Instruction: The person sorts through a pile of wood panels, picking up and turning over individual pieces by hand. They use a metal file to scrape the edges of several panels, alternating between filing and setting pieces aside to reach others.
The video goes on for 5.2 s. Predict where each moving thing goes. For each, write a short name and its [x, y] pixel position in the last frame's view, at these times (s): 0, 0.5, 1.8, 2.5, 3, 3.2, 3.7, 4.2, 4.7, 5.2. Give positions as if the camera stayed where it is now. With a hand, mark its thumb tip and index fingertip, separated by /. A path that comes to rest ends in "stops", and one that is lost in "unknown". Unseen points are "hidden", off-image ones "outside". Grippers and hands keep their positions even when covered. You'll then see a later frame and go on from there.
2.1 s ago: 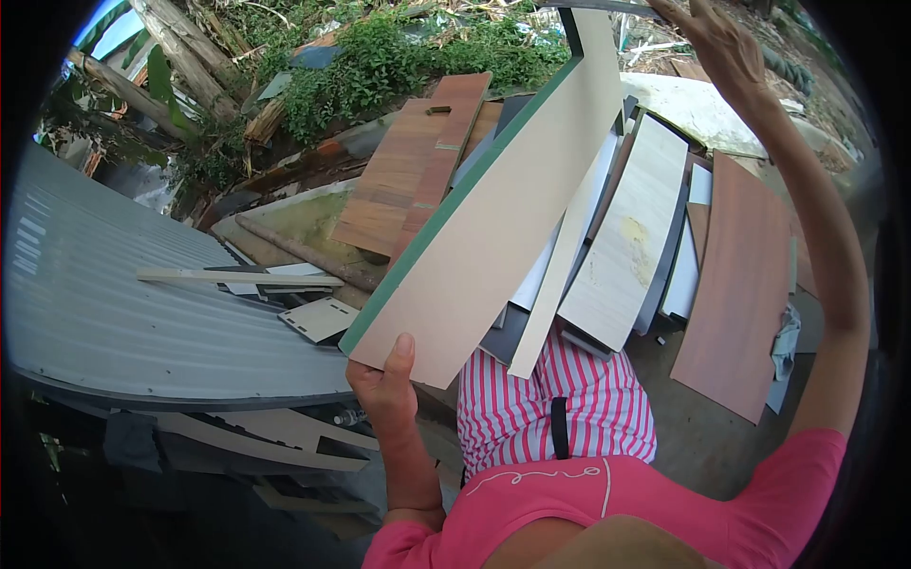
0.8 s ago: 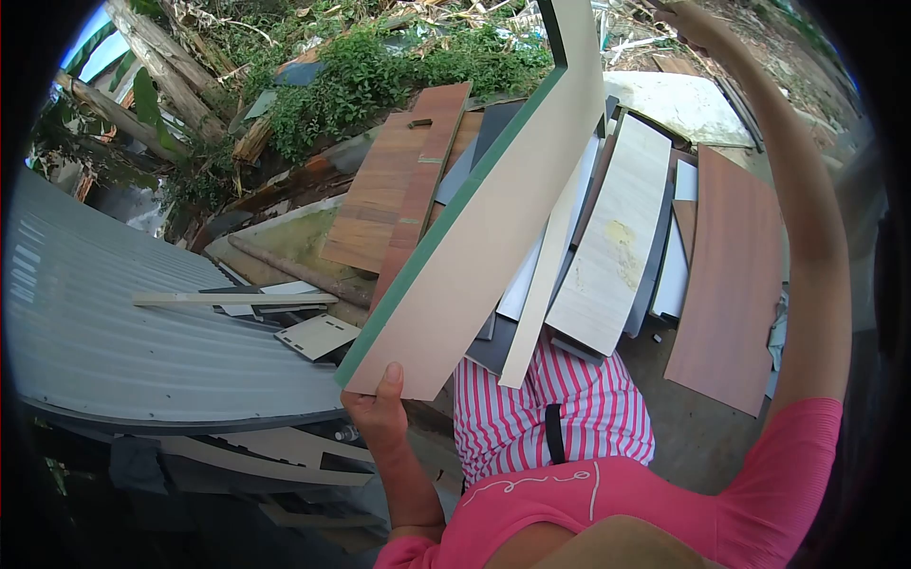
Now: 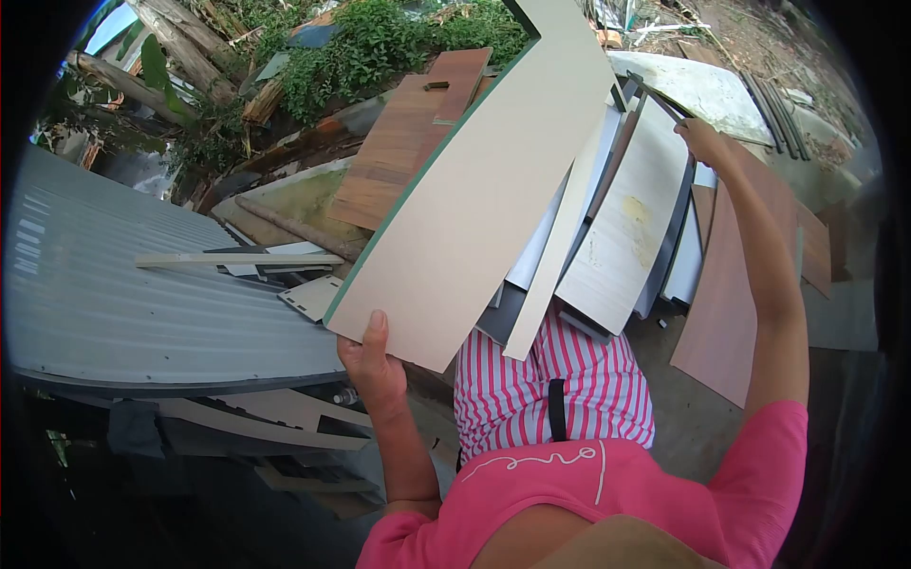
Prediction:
cream notched panel with green edge: [477, 199] [463, 223] [441, 229] [412, 186] [405, 168] [401, 165] [395, 167] [463, 196] [474, 187] [543, 198]
long metal file: [665, 108] [672, 131] [502, 180] [449, 164] [507, 22] [527, 14] outside [654, 70] [818, 268] [801, 322]
left hand: [373, 313]/[361, 288] [385, 308]/[392, 293] [422, 319]/[409, 294] [383, 289]/[362, 264] [364, 288]/[343, 265] [356, 287]/[338, 267] [349, 286]/[331, 268] [420, 317]/[420, 296] [394, 335]/[389, 297] [668, 349]/[649, 349]
right hand: [679, 129]/[679, 133] [677, 153]/[670, 157] [570, 262]/[540, 221] [530, 214]/[489, 183] [557, 57]/[534, 33] [578, 44]/[549, 21] [620, 13]/outside [659, 95]/[657, 70] [799, 290]/[805, 282] [787, 357]/[790, 352]

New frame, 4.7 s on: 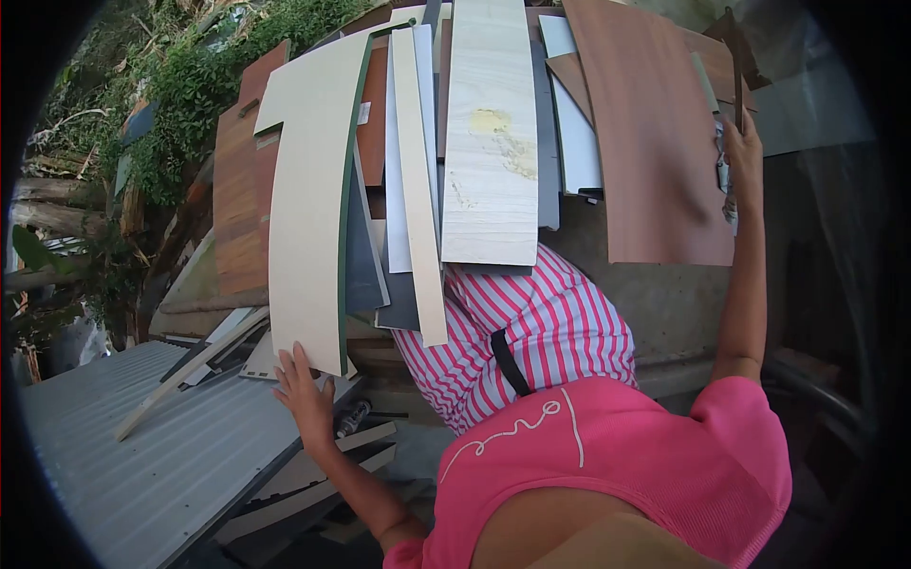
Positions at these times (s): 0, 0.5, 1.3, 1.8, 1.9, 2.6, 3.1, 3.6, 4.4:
cream notched panel with green edge: [310, 192] [259, 101] stops
large reddish-brown wood panel: [655, 128] [655, 128] [639, 153] [613, 165] [596, 140] [318, 180] [246, 227] [273, 201] [286, 178]
long metal file: [737, 85] [741, 146] [727, 113] [696, 105] [699, 112] [502, 81] outside [265, 292] outside
left hand: [323, 377]/[297, 347] [594, 254]/[578, 254] [573, 199]/[577, 200] [540, 187]/[551, 168] [539, 170]/[540, 154] [244, 350]/[230, 302] [240, 368]/[227, 349] [271, 369]/[249, 353] [263, 366]/[225, 345]
right hand: [726, 117]/[728, 104] [741, 189]/[742, 181] [724, 149]/[715, 155] [681, 127]/[672, 130] [677, 136]/[670, 134] [493, 134]/[497, 148] [575, 77]/[566, 32] [544, 211]/[357, 278] outside

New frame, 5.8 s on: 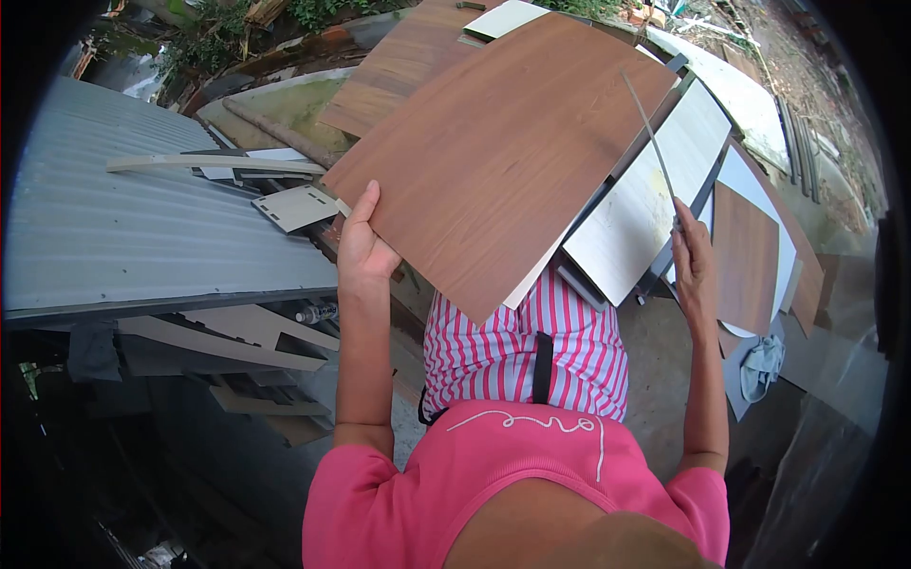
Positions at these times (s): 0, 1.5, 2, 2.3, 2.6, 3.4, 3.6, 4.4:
large reddish-brown wood panel: [498, 156] [497, 149] [498, 122] [520, 112] [562, 176] stops
small dark brown wood panel: [746, 259] [746, 259] [746, 259] [746, 259] [746, 259] [729, 292] [722, 300] [747, 197]
long metal file: [656, 149] [686, 124] [717, 158] [800, 253] [803, 273] [771, 295] [766, 306] [807, 230]
left hand: [371, 180]/[386, 175] [315, 178]/[348, 162] [367, 175]/[389, 167] [345, 189]/[362, 196] [614, 158]/[607, 128] [706, 282]/[685, 282] [699, 291]/[681, 295] [705, 236]/[692, 228]
right hand: [680, 235]/[676, 202] [688, 153]/[684, 140] [718, 218]/[715, 205] [773, 289]/[780, 283] [791, 295]/[793, 294] [752, 335]/[761, 331] [743, 347]/[753, 344] [784, 284]/[793, 267]

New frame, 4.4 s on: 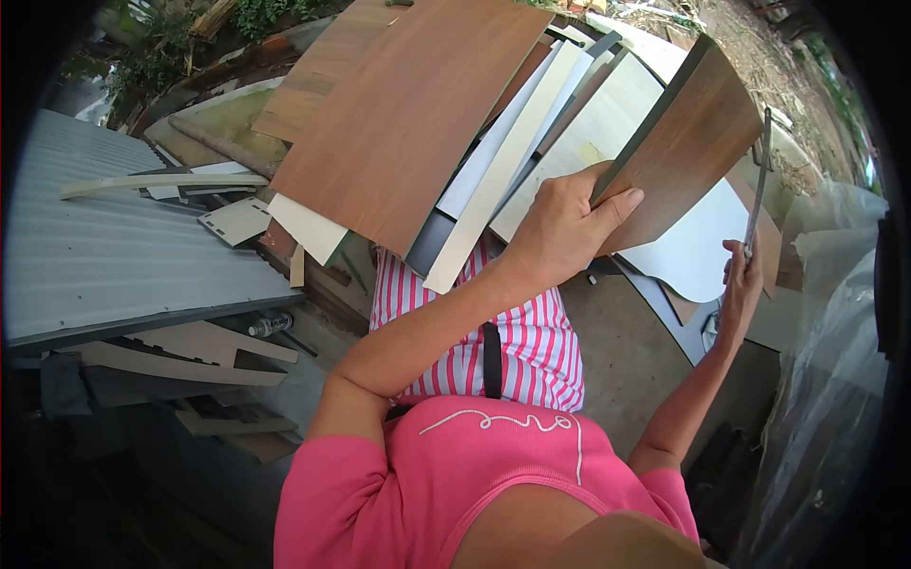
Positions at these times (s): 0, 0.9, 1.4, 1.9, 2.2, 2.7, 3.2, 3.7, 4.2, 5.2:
small dark brown wood panel: [680, 149] [512, 59] [446, 31] [316, 25] [347, 58] [391, 48] [385, 76] [435, 76] [435, 82] [474, 80]
long metal file: [759, 188] [728, 36] [673, 74] [581, 120] [631, 85] [478, 43] [645, 36] [631, 159] [694, 220] [718, 324]
left hand: [637, 195]/[624, 191] [447, 158]/[427, 152] [399, 137]/[396, 148] [291, 124]/[287, 98] [236, 103]/[259, 85] [296, 101]/[314, 90] [296, 118]/[310, 105] [380, 94]/[387, 89] [359, 100]/[363, 122] [494, 179]/[475, 136]
right hand: [739, 245]/[747, 227] [770, 162]/[780, 108] [722, 137]/[697, 102] [636, 181]/[620, 156] [650, 186]/[647, 145] [532, 167]/[523, 113] [643, 120]/[653, 83] [635, 239]/[647, 211] [679, 273]/[698, 254] [701, 345]/[716, 338]

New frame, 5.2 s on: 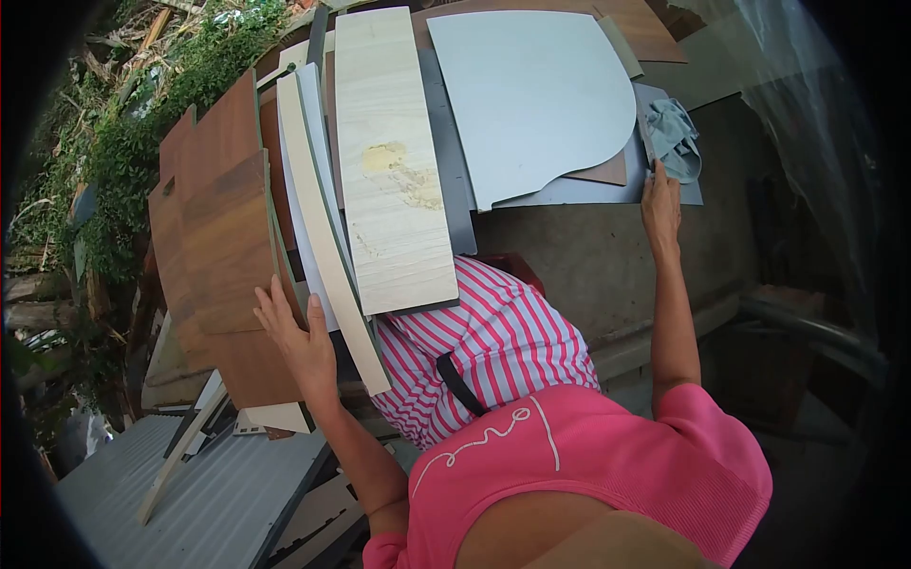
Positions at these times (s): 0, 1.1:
small dark brown wood panel: [228, 245] [222, 265]
crumpled gray-blue cloth: [675, 139] [668, 117]
right hand: [649, 182]/[659, 161] [676, 131]/[683, 122]

